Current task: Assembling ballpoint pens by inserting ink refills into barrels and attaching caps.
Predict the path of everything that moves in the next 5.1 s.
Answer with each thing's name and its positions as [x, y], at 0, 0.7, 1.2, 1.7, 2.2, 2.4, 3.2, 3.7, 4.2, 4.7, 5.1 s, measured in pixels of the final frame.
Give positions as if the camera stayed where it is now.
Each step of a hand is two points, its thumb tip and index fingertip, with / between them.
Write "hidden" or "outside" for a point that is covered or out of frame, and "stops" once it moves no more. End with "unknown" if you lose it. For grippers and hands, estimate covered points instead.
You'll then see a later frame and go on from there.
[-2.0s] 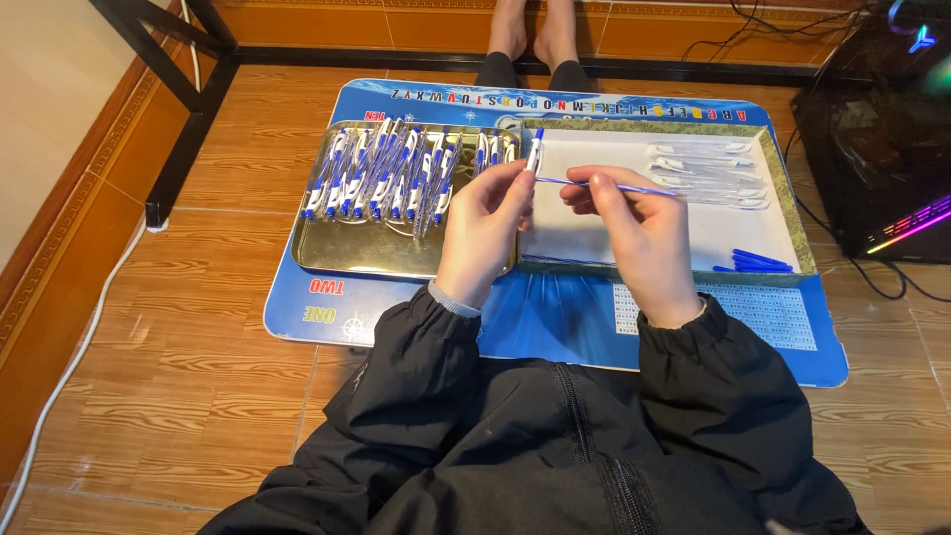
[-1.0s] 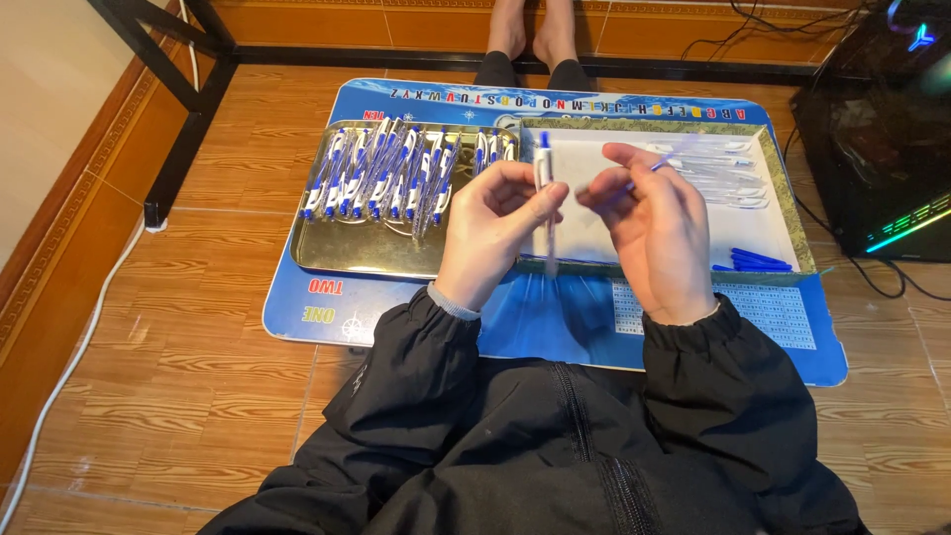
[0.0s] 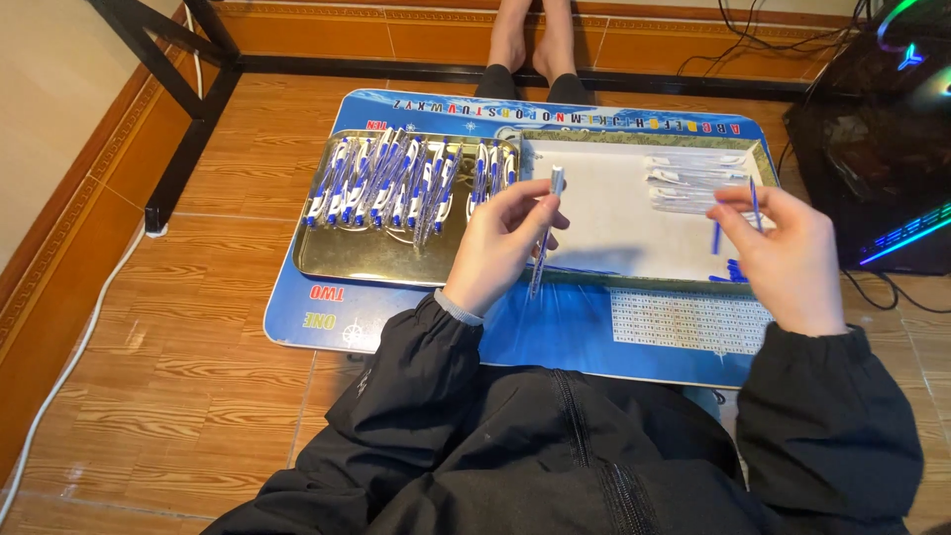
thin blue ink refill: [756, 211] [777, 257] [680, 216] [728, 136] [801, 96] [745, 158] [722, 162] [718, 175] [718, 172] [719, 166] [727, 173]
clear pen barrel with white clip: [545, 230] [549, 230] [600, 209] [676, 142] [773, 93] [712, 166] [701, 172] [698, 178] stops
blue pen push cap: [716, 238] [741, 268] hidden hidden hidden hidden hidden hidden hidden hidden hidden
left hand: [554, 206]/[564, 192] [545, 201]/[550, 186] [549, 213]/[552, 196] [569, 231]/[583, 221] [564, 226]/[575, 222] stops
right hand: [719, 220]/[720, 197] [759, 277]/[762, 272] [654, 232]/[628, 200] [683, 153]/[677, 138] [774, 106]/[774, 79] [731, 166]/[731, 154] [709, 174]/[705, 162] [714, 192]/[713, 182] [719, 183]/[715, 174] [714, 172]/[713, 161] [716, 187]/[705, 183]

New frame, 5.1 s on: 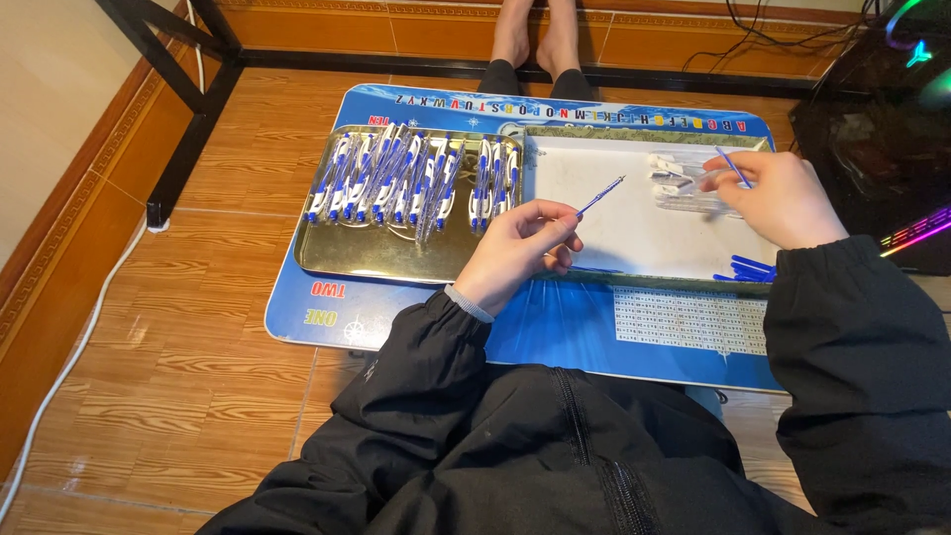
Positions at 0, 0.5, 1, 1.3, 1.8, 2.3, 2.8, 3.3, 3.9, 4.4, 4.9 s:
thin blue ink refill: [736, 169] [723, 181] [731, 179] [689, 162] [688, 124] [538, 159] [580, 158] [597, 166] [587, 176] [580, 181] [577, 183]
clear pen barrel with white clip: hidden hidden hidden hidden hidden hidden hidden hidden [419, 182] [418, 175] [467, 180]
blue ink refill: [597, 199] [595, 199] [590, 192] [610, 197] [597, 212] [584, 227] [572, 242] stops
left hand: [569, 223]/[580, 220] [568, 223]/[579, 219] [566, 216]/[574, 214] [587, 218]/[589, 214] [575, 245]/[576, 248] [591, 282]/[584, 275] [518, 218]/[520, 210] [470, 229]/[468, 215] [445, 221]/[438, 212] [446, 210]/[435, 211] [440, 137]/[439, 135]
right hand: [723, 184]/[712, 180] [715, 197]/[716, 192] [718, 192]/[723, 172] [666, 178]/[638, 162] [648, 140]/[643, 135] [537, 175]/[534, 172] [566, 168]/[562, 162] [589, 180]/[575, 175] [580, 187]/[565, 184] [573, 195]/[558, 192] [570, 194]/[552, 192]

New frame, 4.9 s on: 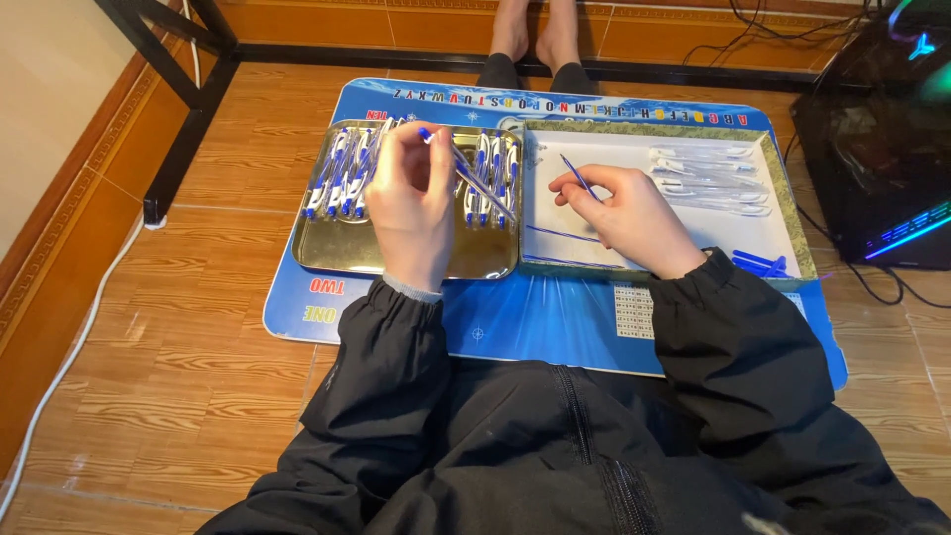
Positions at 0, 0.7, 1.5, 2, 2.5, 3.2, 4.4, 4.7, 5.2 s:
thin blue ink refill: [581, 180] [564, 198] [602, 187] [598, 181] [634, 152] [761, 216] [820, 233] [728, 206] [765, 108]
clear pen barrel with white clip: [470, 177] [517, 174] [541, 206] [543, 203] [550, 222] [548, 228] [541, 224] [610, 206] [711, 113]
blue pen push cap: [425, 134] [481, 133] [486, 148] [516, 157] [569, 159] [740, 218] [765, 266] hidden hidden
left hand: [443, 134]/[442, 131] [525, 169]/[523, 145] [523, 176]/[529, 170] [556, 196]/[548, 174] [573, 209]/[562, 194] [564, 208]/[577, 202] [523, 190]/[530, 169] [555, 208]/[560, 191] [565, 221]/[578, 215]
right hand: [574, 191]/[555, 189] [550, 210]/[534, 202] [583, 175]/[550, 184] [604, 163]/[562, 179] [604, 167]/[580, 155] [739, 222]/[740, 199] [788, 244]/[786, 245] [680, 226]/[658, 194] [713, 125]/[707, 117]

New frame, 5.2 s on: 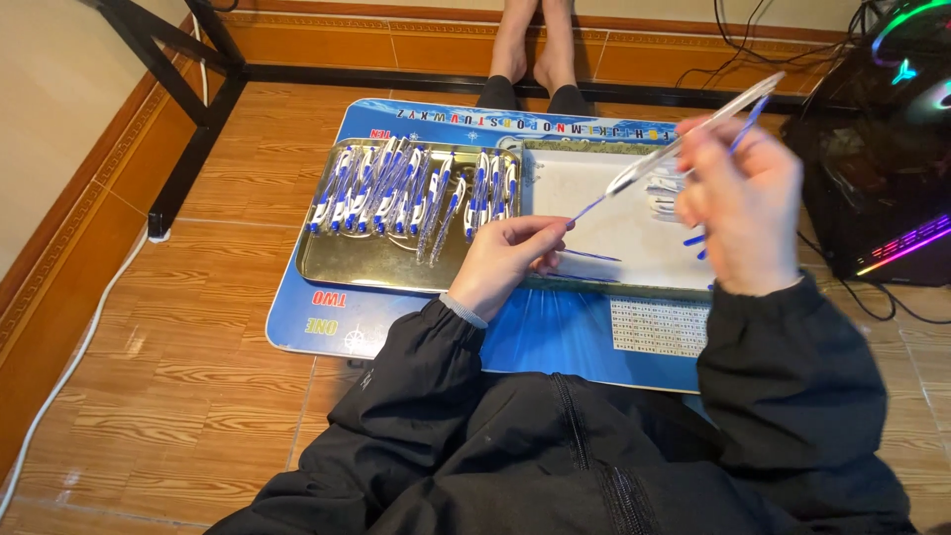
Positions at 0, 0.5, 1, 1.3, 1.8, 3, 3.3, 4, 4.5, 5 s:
thin blue ink refill: [746, 128] [726, 131] [706, 172] [716, 172] [721, 168] [549, 157] [562, 146] [582, 246] [586, 239] [585, 236]
clear pen barrel with white clip: [695, 132] [712, 155] [694, 192] [697, 184] [695, 192] hidden hidden hidden hidden hidden
blue ink refill: [593, 205] [573, 204] [574, 202] [577, 200] [570, 199] [558, 195] [544, 187] [563, 251] stops
left hand: [559, 233]/[572, 227] [550, 227]/[561, 220] [552, 226]/[562, 219] [552, 226]/[563, 217] [551, 225]/[558, 216] [544, 217]/[549, 211] [534, 210]/[539, 206] [498, 202]/[507, 187] [477, 238]/[470, 222] [467, 239]/[465, 232]
right hand: [698, 144]/[692, 135] [715, 146]/[707, 126] [690, 198]/[689, 192] [698, 196]/[705, 192] [707, 187]/[702, 177] [529, 176]/[532, 177] [541, 162]/[537, 166] [579, 263]/[575, 259] [581, 256]/[578, 249] [579, 250]/[576, 247]

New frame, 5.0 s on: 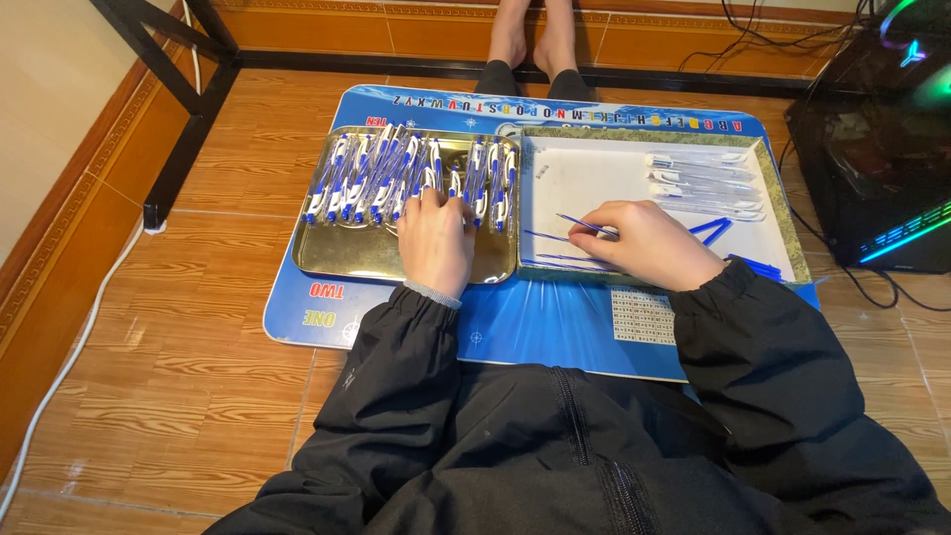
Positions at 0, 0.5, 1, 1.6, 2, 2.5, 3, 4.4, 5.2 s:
thin blue ink refill: [587, 224] [587, 224] [593, 203] [581, 201] [606, 187] [583, 204] [622, 171] [766, 251] [784, 255]
clear pen barrel with white clip: hidden [462, 183] [513, 175] [518, 180] [513, 180] [520, 199] [536, 200] [531, 220] [537, 224]
blue pen push cap: hidden hidden [467, 146] [485, 139] [522, 144] [475, 140] [516, 147] [742, 271] [750, 266]
left hand: [467, 229]/[464, 221] [456, 223]/[458, 207] [480, 151]/[478, 108] [517, 169]/[515, 153] [518, 182]/[519, 182] [510, 177]/[505, 165] [549, 194]/[539, 177] [535, 196]/[546, 176] [534, 193]/[540, 174]
right hand: [580, 239]/[578, 236] [583, 234]/[577, 232] [571, 207]/[557, 200] [560, 217]/[547, 215] [583, 179]/[552, 191] [560, 194]/[531, 186] [614, 159]/[578, 159] [753, 272]/[749, 266] [761, 269]/[773, 265]

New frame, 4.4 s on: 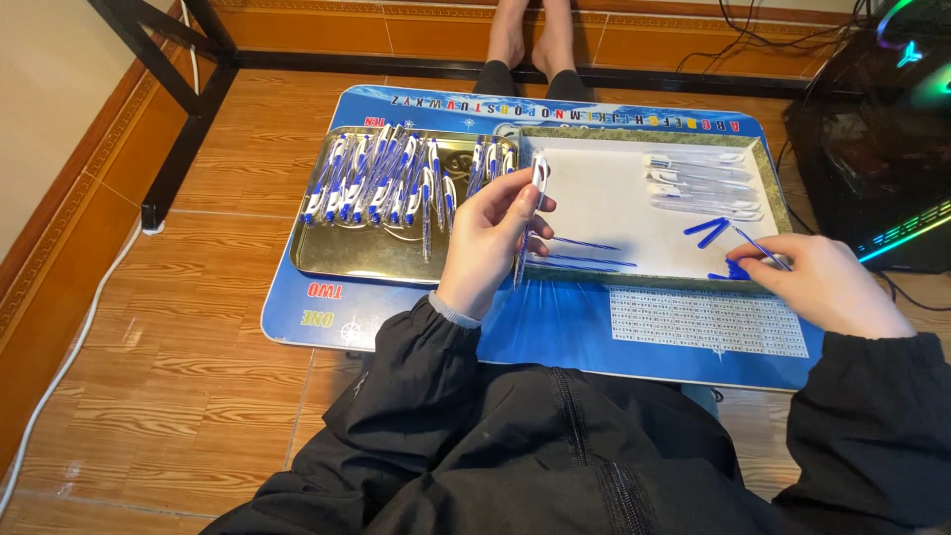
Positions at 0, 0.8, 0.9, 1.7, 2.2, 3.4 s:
thin blue ink refill: [762, 250] [780, 253] [788, 229] [750, 134] [722, 152] [692, 122]
clear pen barrel with white clip: [529, 218] [535, 222] [567, 218] [719, 126] [712, 146] hidden
blue ink refill: hidden hidden hidden [593, 188] [572, 177] [597, 191]
left hand: [533, 194]/[544, 174] [532, 191]/[537, 173] [535, 196]/[536, 178] [557, 216]/[569, 210] [545, 206]/[559, 204] [565, 213]/[574, 209]
right hand: [749, 271]/[745, 264] [757, 267]/[769, 263] [756, 246]/[761, 248] [706, 141]/[687, 130] [712, 153]/[712, 136] [651, 133]/[636, 133]

